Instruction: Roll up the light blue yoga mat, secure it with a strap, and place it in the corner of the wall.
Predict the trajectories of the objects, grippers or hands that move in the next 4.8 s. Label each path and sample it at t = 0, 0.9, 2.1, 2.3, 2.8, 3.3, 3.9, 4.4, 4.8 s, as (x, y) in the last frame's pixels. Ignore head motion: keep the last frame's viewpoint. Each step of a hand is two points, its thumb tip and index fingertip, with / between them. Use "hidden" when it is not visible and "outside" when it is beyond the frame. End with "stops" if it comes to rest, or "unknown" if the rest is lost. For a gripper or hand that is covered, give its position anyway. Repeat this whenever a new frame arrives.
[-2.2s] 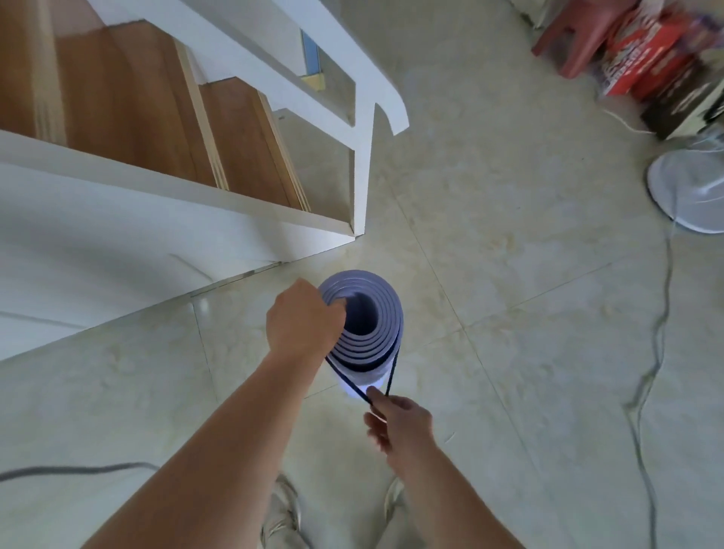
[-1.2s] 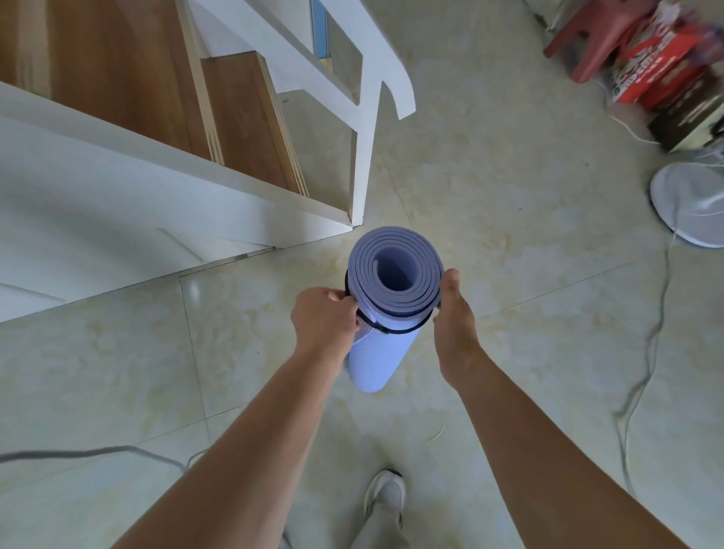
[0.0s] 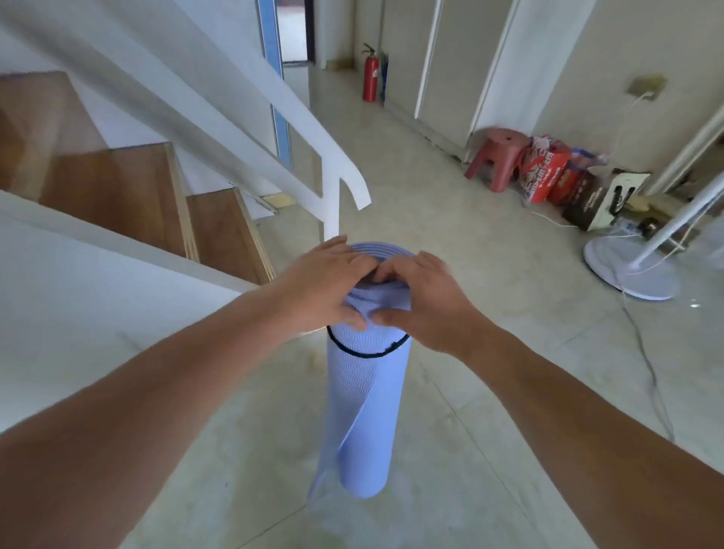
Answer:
light blue yoga mat: (366, 368) (335, 425) (318, 403) (312, 424) (315, 428) (287, 430) (268, 454) (269, 446) (245, 426)
black elastic strap: (368, 354) (368, 354) (330, 363) (325, 371) (321, 400) (290, 402) (282, 423) (279, 439) (244, 423)
left hand: (366, 327)/(365, 281) (375, 359)/(389, 299) (343, 314)/(348, 275) (347, 343)/(346, 307) (326, 327)/(362, 309) (319, 338)/(284, 336) (298, 375)/(274, 349) (314, 382)/(271, 350) (270, 322)/(235, 289)
right hand: (372, 313)/(375, 279) (375, 350)/(387, 358) (363, 372)/(362, 384) (365, 345)/(368, 362) (351, 411)/(351, 419) (344, 368)/(347, 384) (331, 377)/(332, 389) (331, 373)/(322, 391) (289, 380)/(282, 399)

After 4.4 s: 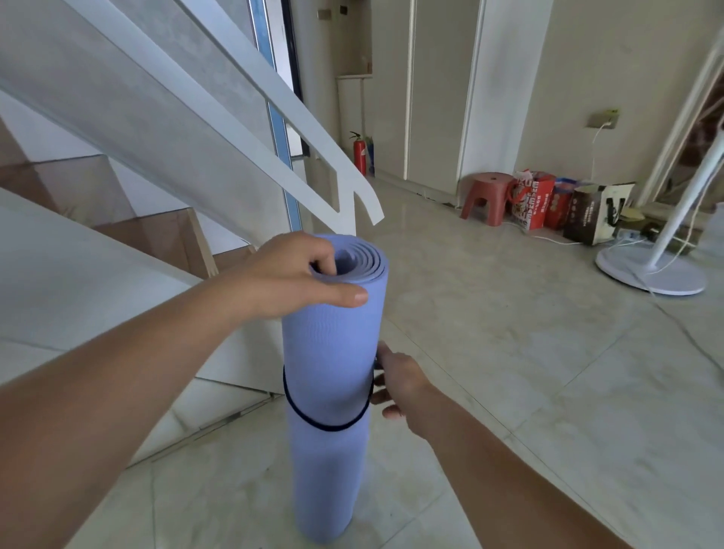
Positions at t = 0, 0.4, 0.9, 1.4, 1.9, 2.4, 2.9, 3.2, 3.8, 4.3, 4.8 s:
light blue yoga mat: (330, 385) (295, 393) (283, 398) (253, 415) (236, 408) (192, 419) (130, 432) (131, 436) (122, 432) (103, 408) (62, 312)
black elastic strap: (329, 428) (289, 411) (285, 433) (255, 454) (243, 468) (229, 484) (187, 493) (195, 495) outside stops
left hand: (373, 297)/(321, 286) (314, 268)/(277, 246) (278, 293)/(259, 275) (260, 308)/(222, 267) (177, 304)/(222, 273) (198, 303)/(146, 306) (88, 343)/(126, 299) (140, 316)/(90, 334) (105, 322)/(111, 302) (58, 262)/(74, 268) (54, 282)/(44, 280)
right hand: (376, 350)/(370, 373) (333, 361)/(327, 385) (332, 422)/(338, 429) (301, 403)/(317, 414) (295, 408)/(293, 428) (274, 470)/(273, 484) (233, 424)/(233, 435) (246, 454)/(244, 471) (179, 346)/(153, 358) (99, 263)/(109, 262) (92, 263)/(92, 253)

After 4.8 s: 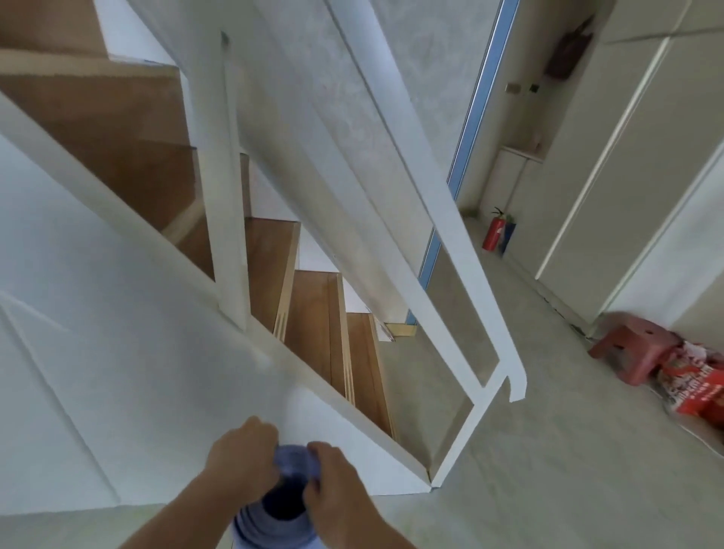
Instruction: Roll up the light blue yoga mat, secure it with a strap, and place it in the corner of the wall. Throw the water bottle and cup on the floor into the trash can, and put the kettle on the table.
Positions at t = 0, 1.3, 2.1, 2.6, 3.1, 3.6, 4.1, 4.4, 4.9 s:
light blue yoga mat: (281, 509) outside outside outside outside outside outside outside outside

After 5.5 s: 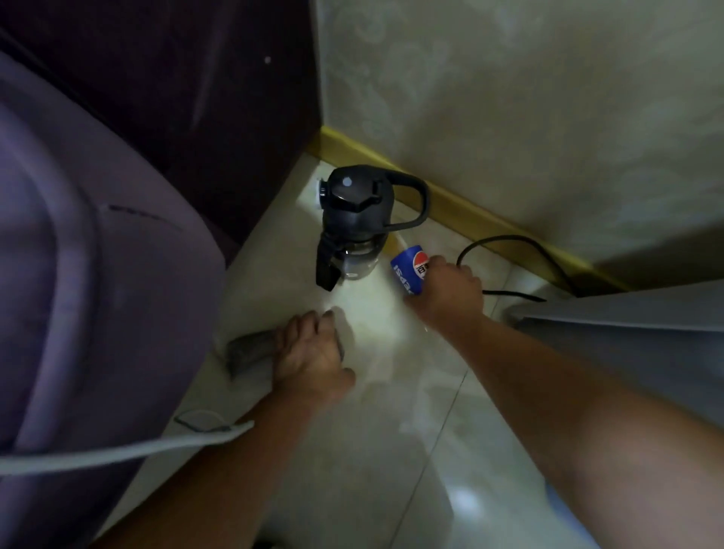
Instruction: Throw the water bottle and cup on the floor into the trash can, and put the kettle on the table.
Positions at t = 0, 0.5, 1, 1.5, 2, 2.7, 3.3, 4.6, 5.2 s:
Pepsi plastic bottle: (416, 275) (471, 325) (543, 297) hidden hidden hidden hidden hidden hidden
black sports kettle with handle: (356, 221) (357, 220) (393, 164) hidden hidden hidden hidden hidden hidden
left hand: (349, 367)/(329, 306) (344, 269)/(323, 259) (392, 222)/(361, 199) unknown
right hand: (408, 297)/(433, 266) (442, 358)/(480, 334) (508, 339)/(540, 317) unknown

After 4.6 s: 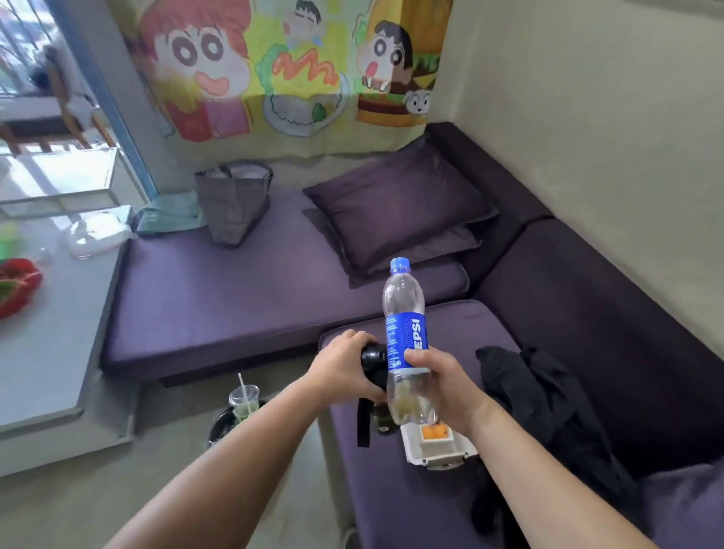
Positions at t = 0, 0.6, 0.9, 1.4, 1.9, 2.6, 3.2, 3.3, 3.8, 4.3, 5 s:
Pepsi plastic bottle: (407, 342) (319, 401) (255, 452) (239, 438) (244, 447) stops
black sports kettle with handle: (377, 385) (203, 391) (140, 411) (131, 426) (136, 416) (78, 337) (90, 272) (53, 273) outside outside outside
left hand: (388, 398)/(378, 344) (221, 389)/(193, 384) (152, 409)/(123, 410) (141, 423)/(111, 421) (147, 412)/(115, 416) (101, 334)/(61, 343) (125, 274)/(97, 265) (94, 276)/(68, 265) outside outside outside
right hand: (402, 356)/(387, 357) (296, 412)/(305, 408) (237, 448)/(251, 452) (223, 427)/(235, 432) (234, 424)/(251, 418) (183, 362)/(193, 357) (143, 318)/(146, 286) (128, 316)/(135, 287) (72, 338)/(85, 330) (55, 343)/(65, 339) (60, 341)/(70, 337)

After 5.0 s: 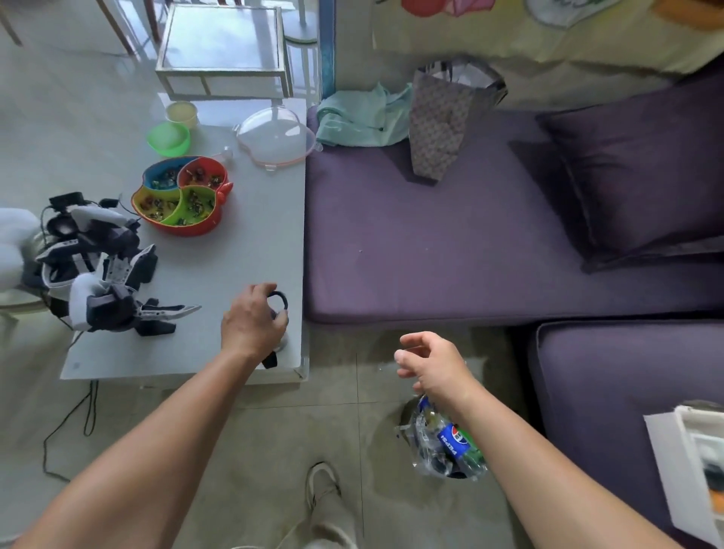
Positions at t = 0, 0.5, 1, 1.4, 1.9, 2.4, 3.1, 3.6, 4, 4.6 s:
black sports kettle with handle: (274, 323) outside hidden hidden hidden hidden hidden hidden hidden hidden
left hand: (283, 310)/(270, 286) outside outside unknown
right hand: (396, 354)/(399, 345) outside outside unknown

